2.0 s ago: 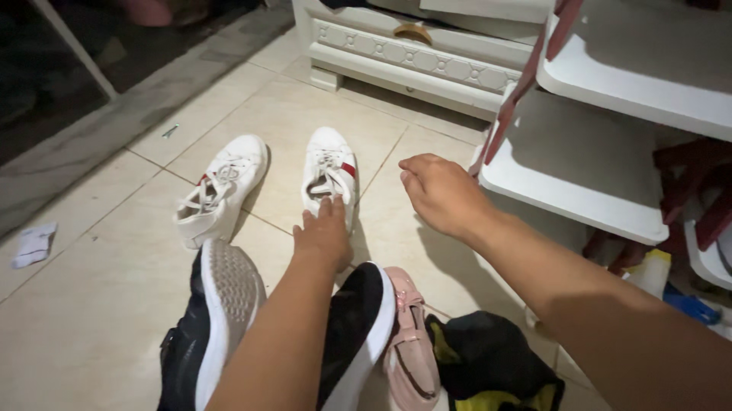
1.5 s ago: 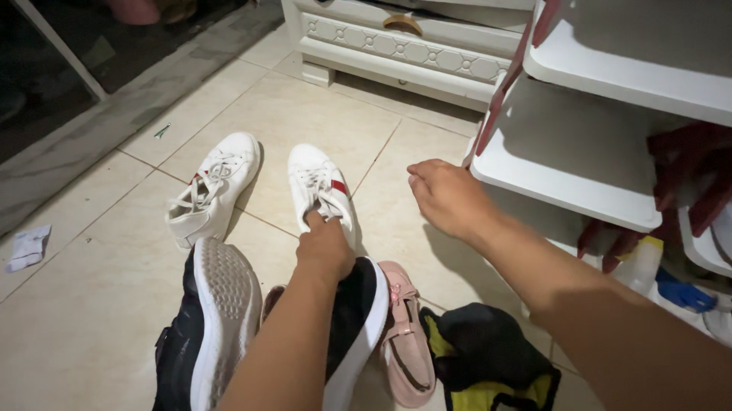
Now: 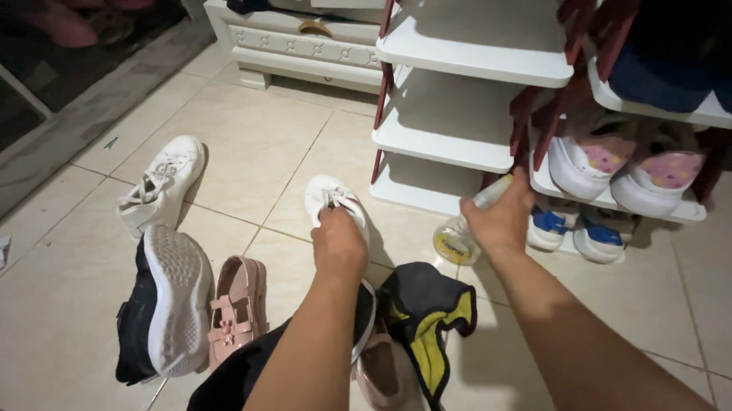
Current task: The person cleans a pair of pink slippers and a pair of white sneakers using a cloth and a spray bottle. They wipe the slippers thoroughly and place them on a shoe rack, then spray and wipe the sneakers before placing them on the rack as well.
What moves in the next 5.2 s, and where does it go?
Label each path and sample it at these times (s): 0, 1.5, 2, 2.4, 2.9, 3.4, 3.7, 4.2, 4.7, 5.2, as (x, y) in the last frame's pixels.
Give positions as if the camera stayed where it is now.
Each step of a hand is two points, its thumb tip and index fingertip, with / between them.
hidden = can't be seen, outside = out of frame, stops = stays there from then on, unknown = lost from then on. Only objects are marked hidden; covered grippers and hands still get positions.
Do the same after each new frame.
white sneaker with red stripe: (335, 209) (327, 222) (326, 219) (327, 221) (327, 223) (326, 221) (326, 224) (325, 233) (326, 235) (330, 183)
clear spray bottle with yellow nozzle: (467, 231) (429, 259) (402, 254) (403, 252) (424, 221) (464, 229) (463, 222) (456, 211) stops
gray and yellow cloth: (428, 314) (428, 314) (428, 314) (428, 314) (428, 314) (428, 314) (428, 314) (433, 324) (403, 275) (360, 212)
left hand: (346, 231)/(343, 221) (328, 255)/(314, 226) (319, 256)/(318, 230) (320, 261)/(313, 236) (325, 275)/(316, 252) (329, 264)/(296, 231) (323, 252)/(280, 243) (305, 260)/(301, 275) (299, 267)/(307, 272) (322, 237)/(332, 228)
right hand: (463, 200)/(518, 163) (378, 247)/(381, 235) (369, 229)/(373, 218) (375, 226)/(379, 213) (415, 193)/(443, 173) (464, 202)/(506, 190) (439, 249)/(484, 247) (437, 308)/(460, 294) (396, 241)/(395, 248) (342, 200)/(340, 189)

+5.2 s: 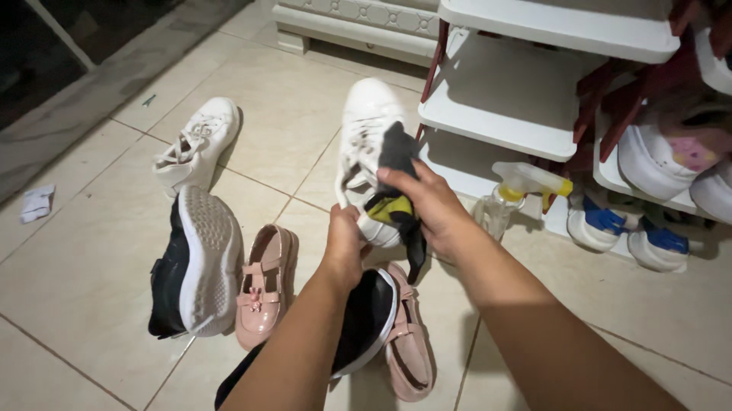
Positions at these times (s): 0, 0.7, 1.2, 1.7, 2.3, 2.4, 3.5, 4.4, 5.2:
white sneaker with red stripe: (368, 154) (360, 175) (372, 199) (393, 215) (416, 227) (412, 226) (420, 223) (372, 205) (377, 203)
gray and yellow cloth: (398, 188) (416, 201) (412, 158) (383, 181) (424, 138) (408, 143) (434, 130) (376, 179) (384, 172)
left hand: (356, 210)/(366, 202) (333, 174)/(374, 169) (347, 186)/(357, 178) (373, 196)/(376, 182) (398, 202)/(401, 187) (390, 196)/(392, 183) (400, 196)/(405, 181) (349, 183)/(351, 173) (355, 174)/(362, 165)
right hand: (385, 173)/(381, 161) (404, 184)/(397, 190) (406, 176)/(404, 159) (390, 202)/(375, 167) (419, 156)/(429, 126) (405, 166)/(410, 138) (418, 142)/(434, 115) (372, 198)/(370, 167) (378, 195)/(370, 164)

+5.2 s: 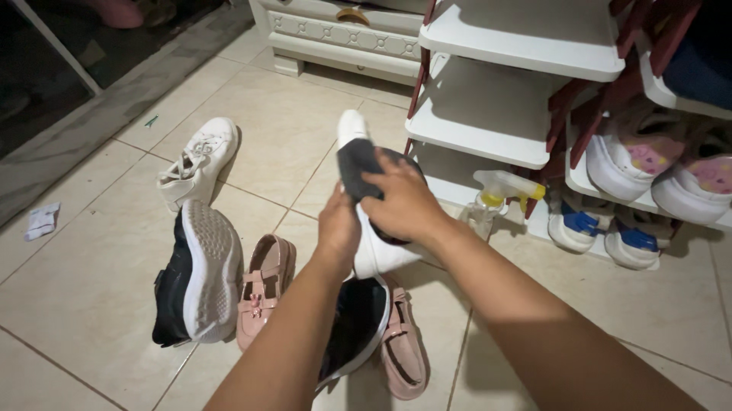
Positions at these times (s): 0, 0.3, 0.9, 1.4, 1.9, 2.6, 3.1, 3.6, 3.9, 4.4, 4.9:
white sneaker with red stripe: (368, 211) (331, 188) (325, 192) (339, 180) (294, 176) (381, 176) (387, 203) (390, 236) (390, 256) (371, 265) (375, 250)
gray and yellow cloth: (371, 180) (354, 185) (355, 164) (389, 151) (350, 159) (421, 144) (451, 134) (446, 144) (416, 152) (408, 159) (420, 144)
left hand: (347, 185)/(354, 177) (315, 179)/(325, 173) (314, 194)/(340, 188) (315, 179)/(324, 179) (286, 181)/(313, 175) (353, 161)/(391, 156) (376, 188)/(409, 195) (382, 212)/(408, 215) (395, 211)/(414, 244) (378, 224)/(387, 227) (370, 212)/(391, 230)
right hand: (369, 203)/(361, 175) (353, 227)/(337, 201) (358, 198)/(359, 165) (380, 158)/(393, 147) (341, 200)/(352, 167) (424, 137)/(402, 152) (442, 135)/(445, 132) (434, 146)/(440, 140) (398, 172)/(403, 156) (385, 194)/(387, 169) (397, 173)/(413, 146)

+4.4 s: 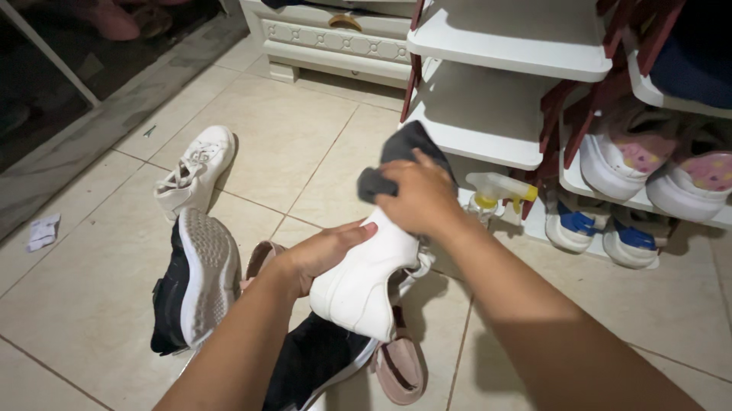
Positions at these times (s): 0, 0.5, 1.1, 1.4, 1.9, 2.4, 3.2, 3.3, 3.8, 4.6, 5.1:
white sneaker with red stripe: (368, 268) (372, 253) (338, 234) (346, 234) (378, 236) (369, 238) (302, 208) (267, 195) (294, 202) (348, 205) (293, 197)
gray and yellow cloth: (404, 162) (415, 147) (315, 172) (327, 167) (381, 146) (362, 152) (315, 183) (308, 187) (341, 176) (395, 169) (339, 197)
left hand: (374, 227)/(384, 230) (366, 215)/(388, 233) (314, 197)/(343, 195) (323, 198)/(352, 200) (364, 199)/(392, 213) (349, 200)/(376, 213) (303, 195)/(320, 189) (301, 199)/(316, 190) (304, 205)/(341, 187) (321, 204)/(355, 204) (277, 217)/(309, 197)
right hand: (381, 197)/(384, 173) (393, 176)/(408, 149) (339, 217)/(333, 188) (348, 215)/(344, 193) (399, 176)/(394, 150) (378, 196)/(373, 170) (342, 245)/(333, 216) (339, 255)/(332, 225) (330, 223)/(333, 188) (403, 150)/(402, 154) (331, 201)/(342, 181)

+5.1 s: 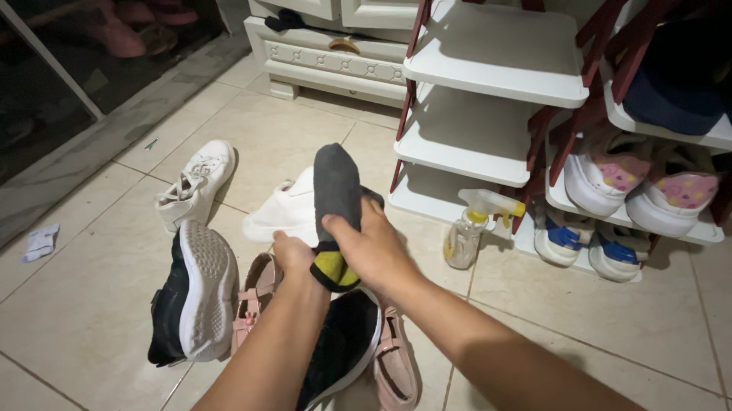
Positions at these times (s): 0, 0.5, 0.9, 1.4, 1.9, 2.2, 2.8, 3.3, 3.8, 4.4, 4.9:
white sneaker with red stripe: (292, 211) (341, 211) (351, 222) (372, 268) (371, 268) (360, 273) (368, 287) (369, 273) (356, 247) (347, 189) (323, 185)
gray and yellow cloth: (337, 211) (383, 188) (407, 178) (427, 184) (393, 180) (374, 207) (379, 224) (399, 211) (422, 177) (398, 176) (379, 196)
left hand: (277, 230)/(307, 211) (327, 205)/(354, 193) (338, 213)/(373, 214) (367, 242)/(391, 252) (357, 230)/(386, 249) (350, 236)/(372, 248) (377, 267)/(351, 245) (369, 281)/(362, 241) (324, 250)/(345, 253) (314, 209)/(346, 200) (301, 191)/(326, 171)
right hand: (330, 215)/(340, 196) (389, 185)/(377, 208) (407, 180)/(395, 193) (433, 175)/(430, 181) (389, 196)/(393, 207) (380, 208)/(384, 222) (372, 251)/(362, 232) (414, 219)/(417, 209) (435, 173)/(423, 178) (405, 173)/(386, 180) (381, 190)/(370, 194)

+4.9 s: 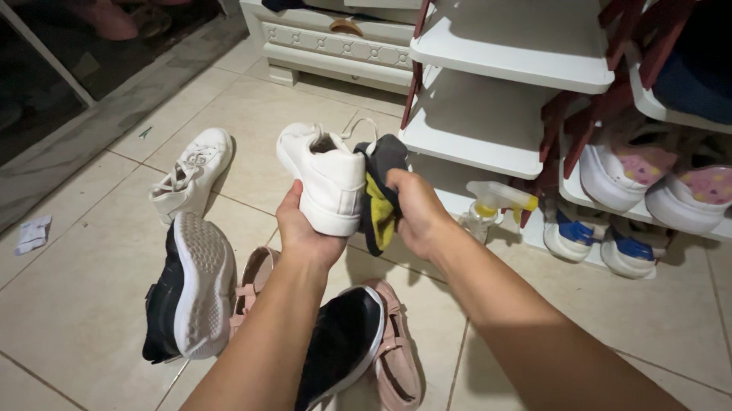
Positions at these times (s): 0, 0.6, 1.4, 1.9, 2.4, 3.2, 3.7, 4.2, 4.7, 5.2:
white sneaker with red stripe: (323, 177) (299, 176) (328, 191) (325, 202) (337, 236) (345, 230) (292, 210) (329, 198) (384, 179) (398, 156)
gray and yellow cloth: (382, 188) (355, 174) (358, 177) (340, 220) (362, 183) (375, 179) (354, 210) (434, 296) stops
left hand: (299, 183)/(325, 161) (298, 189)/(329, 172) (330, 195)/(354, 198) (315, 186)/(344, 197) (324, 206)/(344, 210) (327, 218)/(352, 218) (275, 209)/(290, 206) (312, 204)/(320, 189) (372, 191)/(379, 160) (384, 169)/(386, 128)
right hand: (384, 182)/(373, 187) (330, 211)/(337, 177) (351, 175)/(370, 161) (330, 242)/(334, 218) (355, 196)/(356, 178) (377, 189)/(372, 202) (369, 198)/(362, 207) (381, 193)/(388, 194) (392, 191)/(410, 144) (432, 162)/(430, 116)

